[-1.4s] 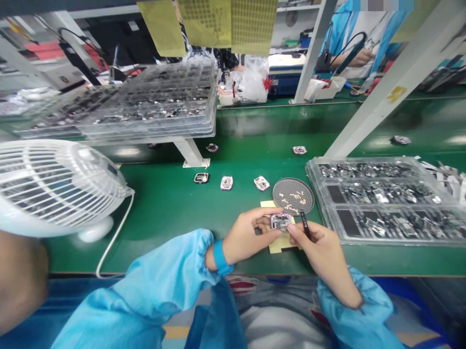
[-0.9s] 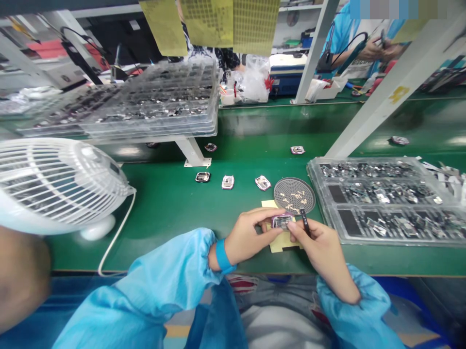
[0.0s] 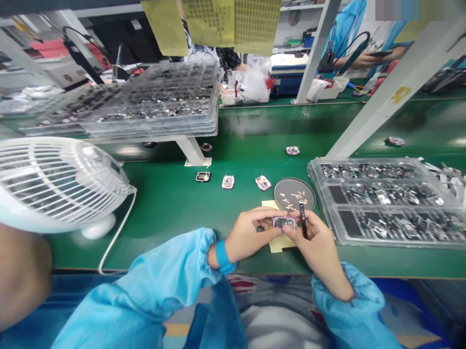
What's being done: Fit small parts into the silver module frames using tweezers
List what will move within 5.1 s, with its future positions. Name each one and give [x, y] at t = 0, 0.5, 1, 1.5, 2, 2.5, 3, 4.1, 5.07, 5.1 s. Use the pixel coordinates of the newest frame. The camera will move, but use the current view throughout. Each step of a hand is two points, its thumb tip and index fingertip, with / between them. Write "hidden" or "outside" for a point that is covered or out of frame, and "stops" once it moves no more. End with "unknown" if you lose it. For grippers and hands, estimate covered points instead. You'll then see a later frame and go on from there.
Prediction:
black tweezers: [303, 219] [305, 221] [301, 221] [306, 221] [293, 225] [313, 202] [323, 220] [317, 228] [322, 233] [322, 233]
silver module frame: [284, 223] [286, 224] [284, 224] [278, 223] [273, 222] [254, 154] [235, 149] stops
silver module frame: [293, 150] [293, 150] [293, 150] [293, 150] [293, 150] [293, 150] [289, 144] [275, 237] stops
left hand: [286, 231]/[287, 215] [284, 229]/[290, 215] [278, 231]/[288, 220] [274, 227]/[285, 216] [272, 225]/[283, 212] [248, 158]/[250, 151] [287, 149]/[280, 148] [276, 233]/[284, 227] [273, 238]/[283, 229] [272, 238]/[283, 229]
right hand: [283, 225]/[289, 216] [285, 224]/[289, 224] [281, 223]/[289, 230] [288, 222]/[288, 215] [283, 227]/[280, 225] [305, 203]/[297, 196] [310, 221]/[301, 223] [303, 232]/[302, 231] [300, 238]/[298, 234] [299, 238]/[298, 235]

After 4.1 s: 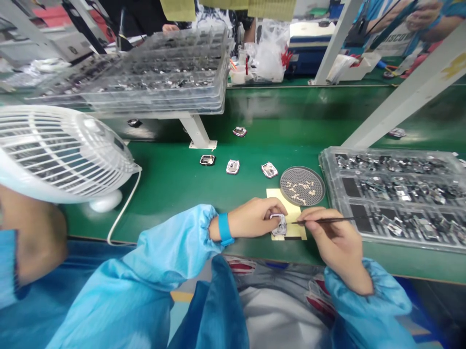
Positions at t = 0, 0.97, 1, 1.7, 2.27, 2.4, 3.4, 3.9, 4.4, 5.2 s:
black tweezers: [325, 220] [329, 226] [329, 226] [328, 224] [326, 224] [327, 223] [402, 248] [420, 230] [440, 220] [309, 216]
silver module frame: [279, 225] [278, 225] [278, 225] [279, 225] [279, 225] [278, 225] [281, 220] [276, 216] [279, 216] [285, 210]
left hand: [279, 222]/[288, 216] [275, 226]/[287, 218] [275, 226]/[287, 218] [277, 222]/[287, 216] [278, 222]/[286, 216] [278, 222]/[287, 217] [280, 222]/[289, 208] [290, 210]/[283, 210] [282, 209]/[289, 205] [287, 223]/[292, 200]
right hand: [309, 223]/[308, 222] [304, 228]/[303, 224] [304, 229]/[303, 225] [302, 228]/[302, 223] [299, 228]/[298, 224] [301, 226]/[301, 223] [381, 243]/[360, 249] [387, 226]/[403, 228] [403, 215]/[421, 215] [290, 216]/[307, 215]

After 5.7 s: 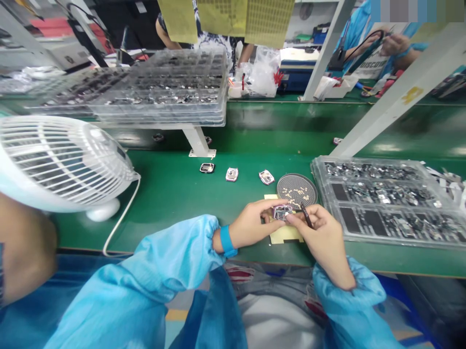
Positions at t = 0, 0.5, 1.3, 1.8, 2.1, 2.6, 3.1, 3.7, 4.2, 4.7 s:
black tweezers: [306, 216] [305, 214] [304, 214] [304, 212] [301, 212] [313, 210] [296, 216] [306, 201] [317, 214] [313, 228]
silver module frame: [284, 212] [282, 212] [286, 213] [285, 214] [283, 215] [278, 215] [275, 213] [268, 195] [238, 142] [238, 142]
left hand: [285, 224]/[288, 203] [284, 221]/[289, 204] [288, 222]/[291, 204] [282, 221]/[291, 209] [283, 220]/[290, 213] [278, 218]/[285, 211] [277, 217]/[283, 213] [265, 195]/[268, 188] [276, 176]/[264, 163] [276, 191]/[270, 178]
right hand: [288, 217]/[302, 219] [289, 215]/[301, 218] [286, 215]/[293, 207] [282, 215]/[289, 221] [281, 215]/[289, 222] [298, 210]/[297, 209] [284, 217]/[283, 213] [299, 202]/[294, 201] [309, 217]/[303, 220] [297, 234]/[295, 232]

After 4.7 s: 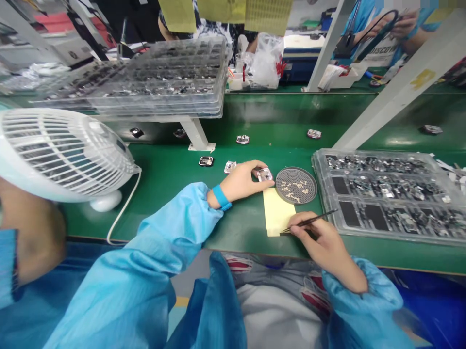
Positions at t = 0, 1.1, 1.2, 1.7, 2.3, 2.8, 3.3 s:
black tweezers: [309, 221] [318, 218] [318, 218] [319, 215] [319, 215] [390, 180] [384, 171]
silver module frame: [264, 174] [276, 210] [276, 210] [277, 210] [276, 212] [277, 212] [279, 217]
left hand: [273, 184]/[268, 171] [275, 211]/[282, 205] [275, 211]/[282, 205] [273, 213]/[284, 205] [280, 205]/[286, 204] [287, 215]/[283, 203] [290, 215]/[283, 213]
right hand: [293, 227]/[291, 225] [297, 216]/[296, 212] [296, 216]/[295, 212] [295, 218]/[295, 213] [298, 218]/[298, 220] [375, 180]/[374, 182] [370, 175]/[371, 166]

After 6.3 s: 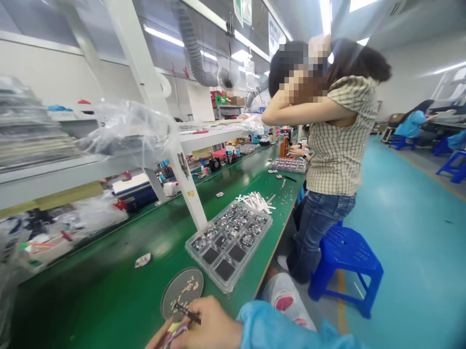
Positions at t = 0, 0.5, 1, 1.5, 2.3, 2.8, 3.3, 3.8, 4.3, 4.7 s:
black tweezers: [187, 313] [187, 317] [188, 321] [190, 319] [194, 315] [199, 316] [201, 327] [184, 332] [186, 286] [209, 311]
silver module frame: [173, 335] [179, 342] [185, 348] outside outside outside outside outside outside outside

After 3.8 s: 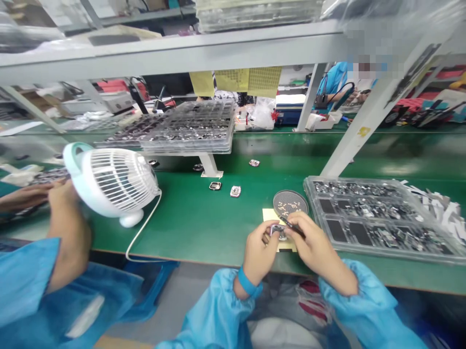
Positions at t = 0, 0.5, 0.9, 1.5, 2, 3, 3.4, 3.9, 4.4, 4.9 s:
black tweezers: [292, 226] [299, 201] [314, 236] [320, 244] [306, 234] [311, 233] [308, 233] [310, 234] [307, 237] [359, 203]
silver module frame: [277, 231] [277, 236] [271, 230] [243, 188] [226, 162] stops
silver module frame: [254, 163] [254, 163] [254, 163] [249, 164] [272, 216] [278, 238] [279, 239] [279, 238] [277, 239] [272, 232]
left hand: [277, 233]/[281, 225] [276, 234]/[280, 225] [269, 229]/[273, 218] [257, 162]/[247, 160] [281, 228]/[279, 207] [274, 229]/[280, 224] [274, 229]/[280, 224] [271, 233]/[282, 225] [276, 233]/[283, 228] [281, 229]/[280, 224]
right hand: [291, 227]/[289, 226] [298, 202]/[298, 206] [307, 244]/[306, 257] [318, 238]/[305, 250] [296, 238]/[294, 238] [295, 234]/[293, 230] [293, 234]/[291, 228] [293, 237]/[291, 230] [297, 239]/[297, 240] [350, 206]/[362, 213]

